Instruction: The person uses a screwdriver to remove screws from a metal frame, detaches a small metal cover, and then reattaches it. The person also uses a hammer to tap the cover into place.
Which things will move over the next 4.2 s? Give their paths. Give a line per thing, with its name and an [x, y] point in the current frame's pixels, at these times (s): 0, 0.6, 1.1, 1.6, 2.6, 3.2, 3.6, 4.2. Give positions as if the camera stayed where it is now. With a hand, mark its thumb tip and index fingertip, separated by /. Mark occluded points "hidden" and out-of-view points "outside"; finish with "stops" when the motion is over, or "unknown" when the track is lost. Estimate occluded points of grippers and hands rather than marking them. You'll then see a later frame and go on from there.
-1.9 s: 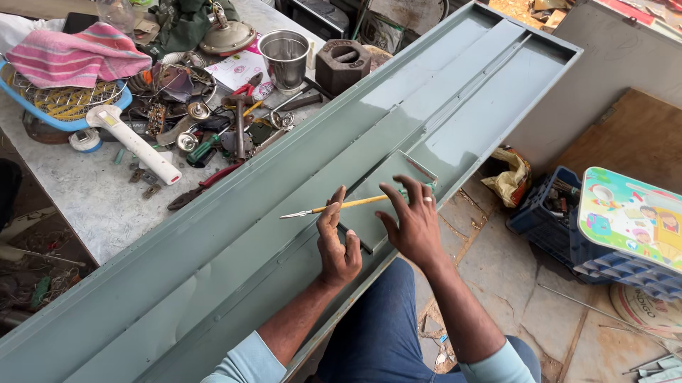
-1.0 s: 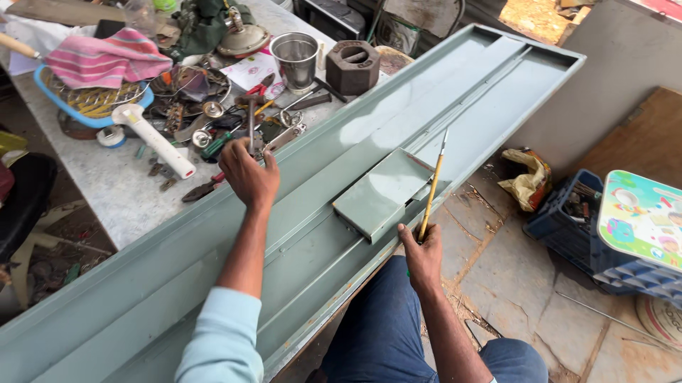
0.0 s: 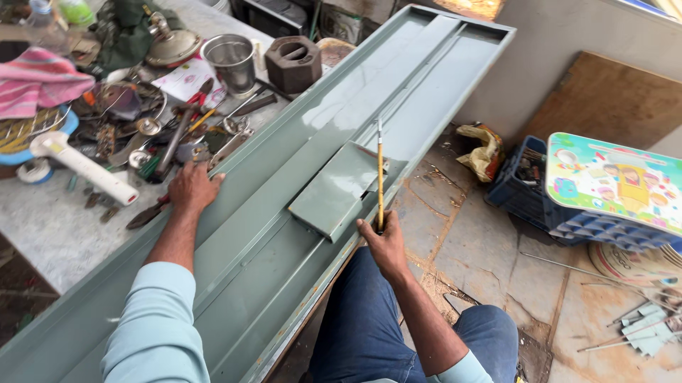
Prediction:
long screwdriver with green handle and yellow shaft: [380, 183] [367, 183] [376, 235] [470, 274] [483, 153] [429, 126] stops
long grey-green metal door panel: [286, 181] [294, 167] [283, 171] [323, 181] [336, 216] [303, 208] [291, 214] [287, 220]
left hand: [223, 177]/[206, 166] [212, 165]/[197, 164] [182, 139]/[165, 138] [202, 159]/[183, 148] [288, 173]/[241, 168] stops
right hand: [359, 219]/[373, 221] [354, 224]/[372, 222] [383, 266]/[397, 263] [465, 309]/[463, 289] [527, 129]/[574, 94] [466, 95]/[508, 51] [465, 100]/[510, 48] [470, 98]/[509, 51]

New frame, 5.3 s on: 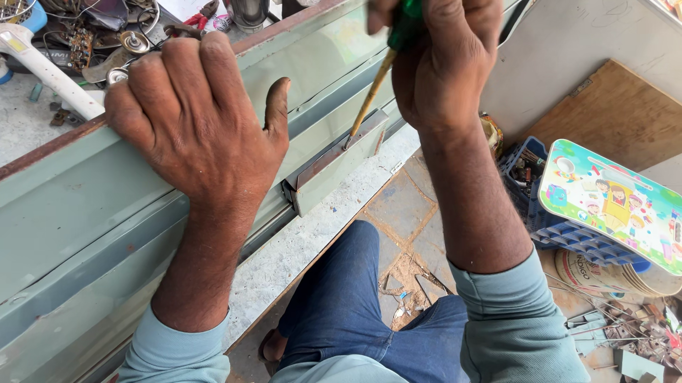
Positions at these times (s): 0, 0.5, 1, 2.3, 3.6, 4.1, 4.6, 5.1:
long screwdriver with green handle and yellow shaft: [387, 64] [373, 72] [366, 64] [352, 156] [394, 156] [368, 197] [372, 200] [374, 230]
long grey-green metal door panel: [296, 138] [299, 138] [295, 136] [324, 122] [303, 132] [303, 113] [278, 110] [276, 136]
left hand: [273, 93]/[214, 67] [265, 96]/[208, 67] [251, 96]/[195, 66] [252, 114]/[206, 85] [206, 91]/[186, 85] [180, 49]/[171, 44] [161, 63]/[148, 57] [171, 92]/[157, 84]
right hand: outside/[412, 2] [372, 51]/[388, 11] [375, 60]/[364, 48] [350, 156]/[352, 149] [380, 161]/[378, 149] [360, 184]/[355, 183] [360, 192]/[354, 188] [367, 214]/[362, 207]

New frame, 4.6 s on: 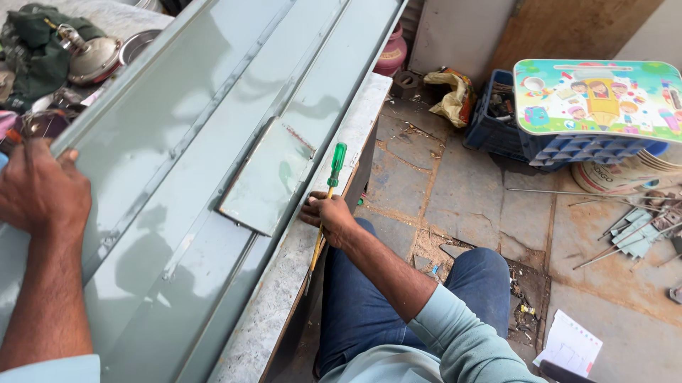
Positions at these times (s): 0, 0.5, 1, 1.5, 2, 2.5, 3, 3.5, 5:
long screwdriver with green handle and yellow shaft: [328, 200] [339, 228] [342, 236] [344, 231] [346, 229] [337, 191] [213, 146] [170, 125] [153, 126]
long grey-green metal door panel: [197, 160] [207, 182] [208, 194] [216, 195] [225, 191] [211, 200] stops
left hand: [69, 166]/[54, 166] [95, 185]/[79, 183] [102, 185]/[81, 184] [126, 194]/[110, 192] [136, 201]/[121, 199] [185, 180]/[160, 169] [202, 142]/[211, 141] [175, 137]/[184, 124] [166, 130]/[176, 123]
right hand: [312, 199]/[309, 196] [325, 217]/[321, 210] [329, 218]/[324, 206] [328, 218]/[326, 201] [328, 217]/[325, 199] [328, 206]/[319, 192] [230, 162]/[222, 160] [189, 138]/[184, 141] [168, 134]/[170, 140]

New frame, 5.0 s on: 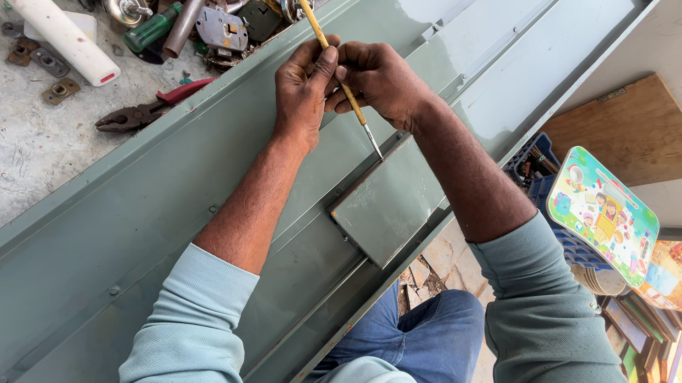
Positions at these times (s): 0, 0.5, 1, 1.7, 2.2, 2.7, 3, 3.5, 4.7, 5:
long screwdriver with green handle and yellow shaft: [318, 32] [317, 41] [319, 46] [329, 45] [328, 43] [329, 48] [333, 48] [307, 48] [285, 25] [282, 17]
left hand: [330, 51]/[338, 44] [329, 54]/[342, 54] [341, 56]/[330, 76] [340, 52]/[344, 55] [339, 50]/[351, 53] [354, 59]/[341, 68] [347, 57]/[363, 66] [317, 42]/[332, 46] [319, 50]/[328, 54] [320, 49]/[331, 53]
right hand: [336, 63]/[321, 64] [338, 93]/[335, 82] [339, 93]/[334, 89] [349, 88]/[339, 88] [349, 99]/[342, 87] [351, 104]/[354, 100] [359, 97]/[348, 94] [367, 164]/[390, 155] [375, 165]/[378, 164] [384, 163]/[372, 163]

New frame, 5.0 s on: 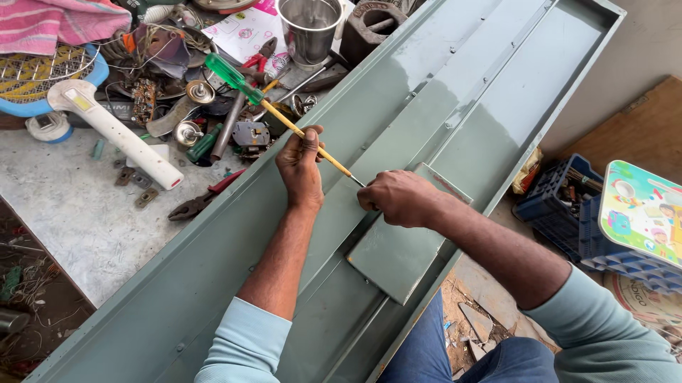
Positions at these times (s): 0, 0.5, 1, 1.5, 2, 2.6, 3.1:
long screwdriver with green handle and yellow shaft: [279, 116] [277, 119] [273, 119] [288, 134] [378, 149] [464, 170] [463, 168]
small rectangular grey-green metal cover: [405, 236] [405, 236] [405, 236] [405, 236] [405, 236] [405, 236] [422, 242]
left hand: [313, 131]/[323, 130] [308, 129]/[318, 129] [302, 129]/[316, 132] [294, 132]/[312, 145] [378, 177]/[376, 163] [401, 213]/[386, 193] [418, 288]/[411, 218]
right hand: [390, 207]/[380, 209] [390, 202]/[378, 205] [373, 187]/[365, 188] [340, 117]/[331, 109] [442, 195]/[437, 186] [498, 218]/[488, 195] [492, 221]/[486, 194]

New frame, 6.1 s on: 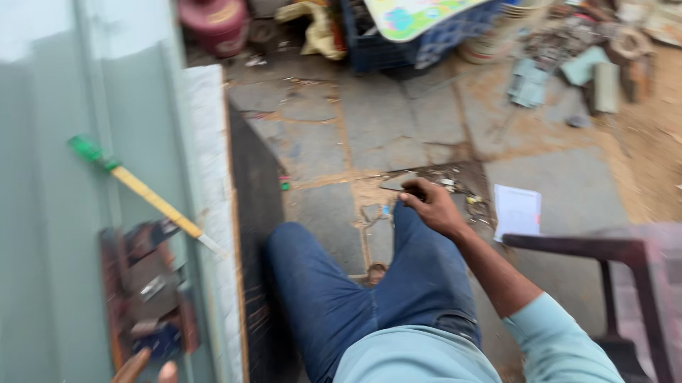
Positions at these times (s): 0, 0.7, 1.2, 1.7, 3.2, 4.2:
long screwdriver with green handle and yellow shaft: [144, 191] [144, 191] [144, 191] [137, 177] [278, 308] [177, 279]
left hand: [162, 344]/[140, 337] [162, 344]/[121, 350] [163, 348]/[138, 351] [154, 355]/[133, 363] [238, 355]/[202, 340] [145, 316]/[121, 289]
right hand: [403, 195]/[404, 187] [275, 252]/[270, 234] [134, 208]/[123, 182] [123, 178]/[115, 150] [263, 320]/[250, 317] [194, 257]/[198, 209]

